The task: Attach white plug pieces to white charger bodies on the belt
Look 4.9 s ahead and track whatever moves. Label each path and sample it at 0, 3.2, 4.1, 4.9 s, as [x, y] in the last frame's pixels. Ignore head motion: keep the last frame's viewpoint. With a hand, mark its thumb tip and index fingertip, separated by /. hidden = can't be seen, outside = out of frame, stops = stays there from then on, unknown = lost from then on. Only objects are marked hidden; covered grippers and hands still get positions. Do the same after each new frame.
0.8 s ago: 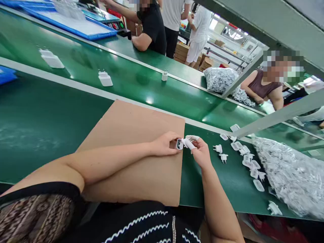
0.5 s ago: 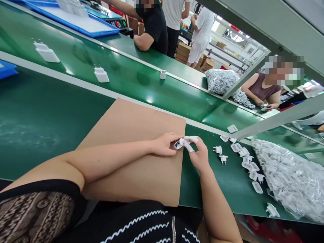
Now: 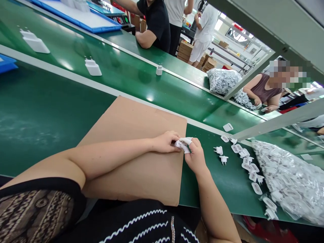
white charger body: [178, 144] [133, 85] stops
white plug piece: [182, 142] hidden [77, 53] [77, 53]
white charger body: [228, 127] [197, 150] [182, 142] [181, 143]
white plug piece: [219, 150] [212, 146] [192, 140] [188, 140]
left hand: [181, 151]/[180, 148] [189, 149]/[186, 141] [184, 148]/[182, 143] [183, 149]/[181, 145]
right hand: [185, 145]/[179, 140] [199, 141]/[198, 137] [192, 139]/[192, 135] [190, 141]/[191, 134]

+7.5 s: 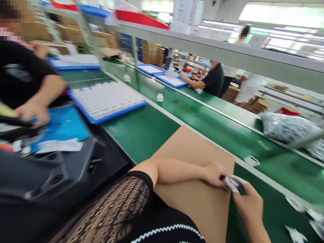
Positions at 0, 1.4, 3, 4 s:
white charger body: [226, 180] [292, 199] [204, 126] [199, 117]
white plug piece: [230, 181] [268, 186] [202, 122] [200, 115]
white charger body: [252, 161] [252, 161] [252, 161] [248, 189]
white plug piece: [296, 235] [296, 235] [278, 219] [253, 193]
left hand: [228, 191]/[225, 183] [236, 187]/[236, 188] [198, 128]/[198, 118] [230, 195]/[229, 184]
right hand: [235, 187]/[234, 179] [229, 191]/[234, 179] [270, 216]/[274, 210] [246, 191]/[247, 186]

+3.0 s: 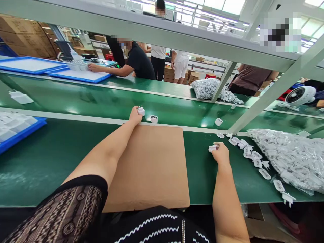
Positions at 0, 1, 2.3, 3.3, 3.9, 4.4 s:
white charger body: [141, 112] [85, 107] stops
white plug piece: [141, 109] [82, 104] stops
white charger body: [153, 119] [178, 147] [175, 147] [171, 135] [138, 123] [107, 113]
white plug piece: [213, 148] [188, 144] [174, 145] [172, 134] [135, 121] [105, 110]
white charger body: [219, 122] [219, 122] [219, 122] [219, 122] [219, 122] [179, 123]
white plug piece: [220, 136] [220, 136] [220, 136] [220, 136] [209, 136] [201, 140]
left hand: [142, 117]/[138, 107] [182, 155]/[181, 148] [182, 152]/[179, 151] [176, 140]/[175, 134] [161, 114]/[153, 105] [178, 127]/[180, 120]
right hand: [211, 149]/[212, 144] [189, 145]/[191, 141] [185, 150]/[182, 149] unknown

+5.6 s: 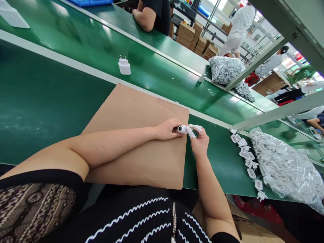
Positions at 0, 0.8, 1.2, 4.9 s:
right hand: [189, 129]/[189, 126] [189, 130]/[182, 128] [191, 133]/[185, 133] [183, 130]/[184, 129]

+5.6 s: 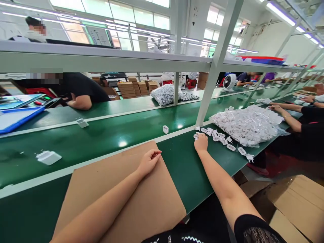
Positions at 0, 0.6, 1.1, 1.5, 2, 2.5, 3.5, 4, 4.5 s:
white charger body: [166, 129] [159, 130] [156, 164] [154, 165] [152, 165] [151, 165] [131, 145] [111, 146] [111, 146]
white plug piece: [196, 136] [187, 143] [168, 150] [146, 165] [143, 165] [144, 165] [129, 142] [107, 144] [107, 144]
left hand: [160, 153]/[161, 152] [164, 131]/[162, 131] [158, 169]/[159, 159] [157, 168]/[154, 166] [157, 168]/[153, 167] [156, 168]/[154, 167] [137, 147]/[134, 143] [122, 141]/[101, 138] [146, 164]/[143, 156]
right hand: [197, 140]/[196, 134] [185, 142]/[187, 141] [169, 148]/[171, 141] [153, 159]/[150, 155] [155, 163]/[146, 162] [155, 161]/[148, 162] [158, 152]/[160, 146] [159, 154]/[157, 149] [147, 179]/[148, 174]

